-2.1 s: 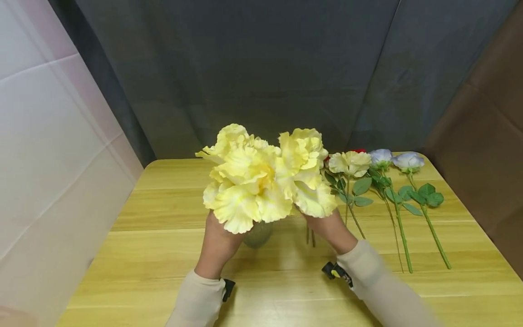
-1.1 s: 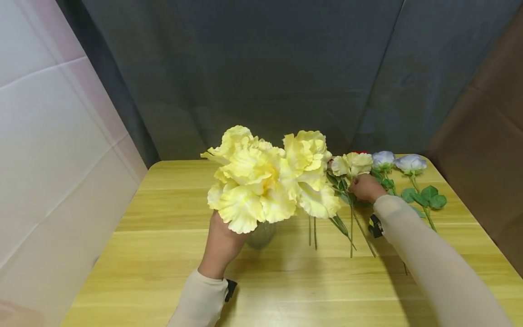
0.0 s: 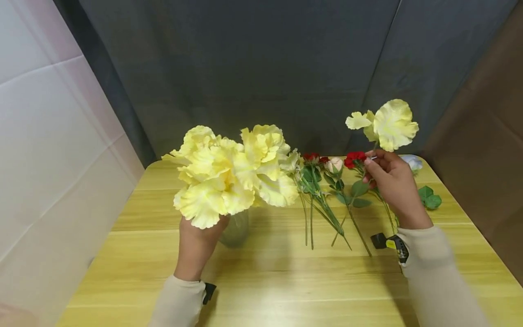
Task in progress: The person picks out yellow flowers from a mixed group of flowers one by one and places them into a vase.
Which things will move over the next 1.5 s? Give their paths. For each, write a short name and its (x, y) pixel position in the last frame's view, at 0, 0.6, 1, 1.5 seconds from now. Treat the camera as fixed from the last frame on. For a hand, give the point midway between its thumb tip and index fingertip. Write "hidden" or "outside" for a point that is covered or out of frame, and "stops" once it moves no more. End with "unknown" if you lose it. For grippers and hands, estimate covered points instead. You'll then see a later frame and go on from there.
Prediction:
yellow artificial flower: (387, 128) (445, 152) (439, 173) (409, 177)
right hand: (351, 157) (378, 164) (368, 172) (342, 177)

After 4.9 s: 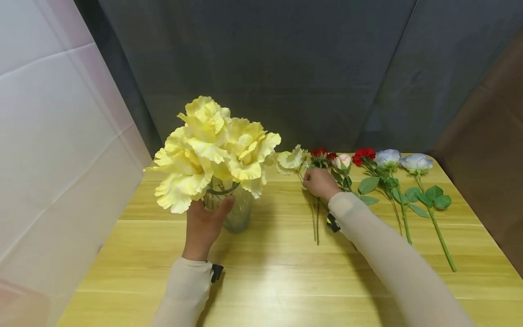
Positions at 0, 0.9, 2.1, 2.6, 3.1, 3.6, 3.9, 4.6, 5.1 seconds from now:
yellow artificial flower: (293, 161) (295, 139) (424, 134) (468, 162) (452, 180) (406, 172) (383, 164) (359, 159) (306, 162)
right hand: (294, 184) (289, 167) (353, 157) (373, 165) (361, 173) (326, 169) (312, 165) (290, 160) (254, 173)

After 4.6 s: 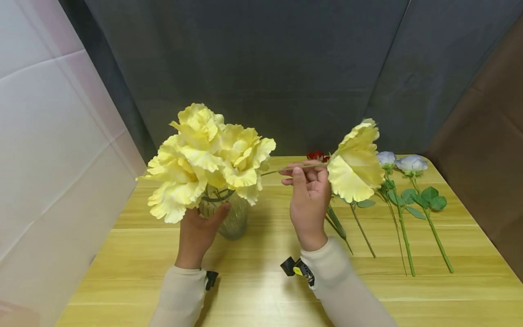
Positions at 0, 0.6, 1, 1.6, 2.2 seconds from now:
yellow artificial flower: (354, 163) (301, 168) (281, 172) (256, 177) (256, 177)
right hand: (286, 165) (249, 179) unknown

